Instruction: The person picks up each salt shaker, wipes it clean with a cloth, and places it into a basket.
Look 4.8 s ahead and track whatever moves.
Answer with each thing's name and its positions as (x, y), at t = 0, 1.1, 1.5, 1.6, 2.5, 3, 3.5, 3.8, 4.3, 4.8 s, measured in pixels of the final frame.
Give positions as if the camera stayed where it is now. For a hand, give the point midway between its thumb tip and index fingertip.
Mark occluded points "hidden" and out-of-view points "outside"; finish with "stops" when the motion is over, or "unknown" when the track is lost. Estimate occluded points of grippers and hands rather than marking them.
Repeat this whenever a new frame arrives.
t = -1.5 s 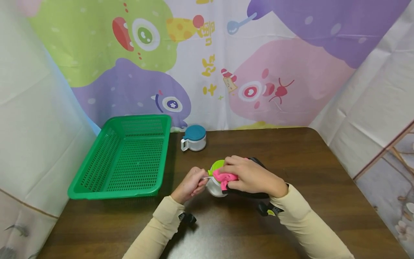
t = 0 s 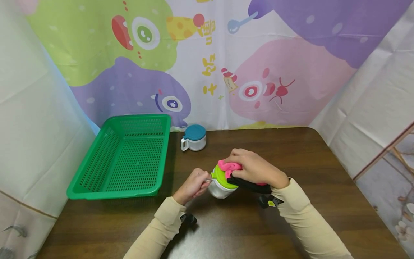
pink and black cloth: (235, 173) (240, 174) (241, 176) (240, 177) (234, 180) (231, 182) (231, 180) (231, 179) (235, 178) (240, 177)
right hand: (224, 167) (229, 167) (229, 170) (229, 171) (222, 175) (218, 176) (218, 173) (219, 171) (221, 169) (223, 167)

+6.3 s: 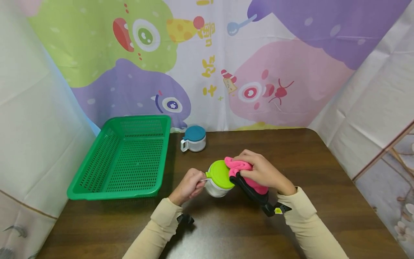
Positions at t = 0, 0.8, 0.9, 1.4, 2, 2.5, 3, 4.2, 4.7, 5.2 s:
salt shaker with green lid: (220, 179) (217, 173) (217, 173) (211, 165) (200, 153) (188, 143) (173, 133) (141, 126) (135, 129) (133, 134)
pink and black cloth: (246, 177) (248, 179) (248, 179) (247, 179) (250, 180) (250, 179) (251, 179) (258, 179) stops
left hand: (200, 179) (196, 176) (195, 175) (189, 169) (180, 158) (168, 149) (155, 140) (130, 128) (129, 129) (128, 132)
right hand: (232, 165) (236, 165) (236, 164) (236, 164) (238, 164) (239, 162) (241, 163) (248, 162) stops

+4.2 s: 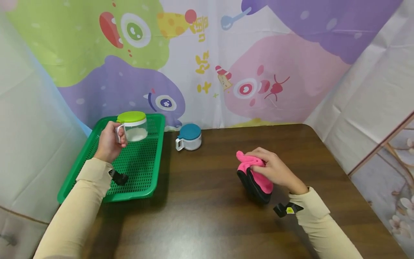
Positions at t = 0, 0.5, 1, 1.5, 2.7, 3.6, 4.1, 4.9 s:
salt shaker with green lid: (133, 126) (126, 129) (124, 133) (126, 136) (124, 136) (119, 139) stops
left hand: (122, 129) (121, 129) (121, 132) (122, 134) (129, 140) (117, 144) (112, 145) (114, 131)

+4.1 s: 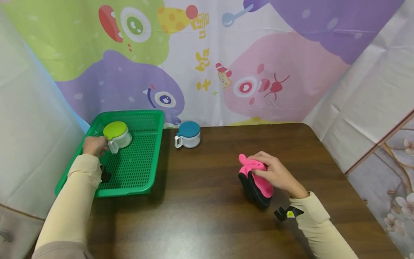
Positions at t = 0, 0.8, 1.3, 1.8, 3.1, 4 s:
left hand: (110, 141) (112, 127) (125, 122) (139, 121) (168, 121) (178, 131)

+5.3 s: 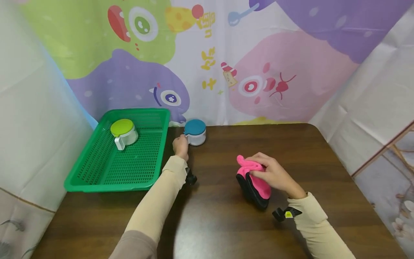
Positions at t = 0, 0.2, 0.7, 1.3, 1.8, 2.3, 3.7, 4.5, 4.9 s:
salt shaker with blue lid: (195, 132) (196, 132) (197, 132) (198, 133) (197, 134) (197, 136) (203, 142) (206, 143) (210, 144)
pink and black cloth: (253, 182) (253, 182) (254, 183) (255, 183) (255, 183) (255, 184) (255, 184) (252, 179) (249, 174)
left hand: (185, 137) (185, 136) (190, 138) (195, 140) (194, 142) (194, 143) (196, 147) (197, 150) (200, 152)

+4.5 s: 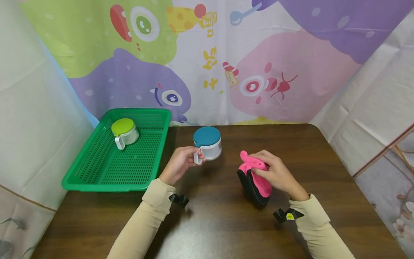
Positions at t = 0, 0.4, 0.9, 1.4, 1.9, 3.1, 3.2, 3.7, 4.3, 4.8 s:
salt shaker with blue lid: (208, 142) (211, 144) (214, 146) (219, 148) stops
pink and black cloth: (254, 179) (251, 174) (247, 169) (243, 165) (240, 164) (233, 163) stops
left hand: (198, 150) (201, 151) (204, 153) (208, 155) stops
right hand: (245, 162) (243, 159) (240, 156) (237, 153) (234, 154) (225, 161) (225, 162) (223, 169) (224, 165) (223, 161)

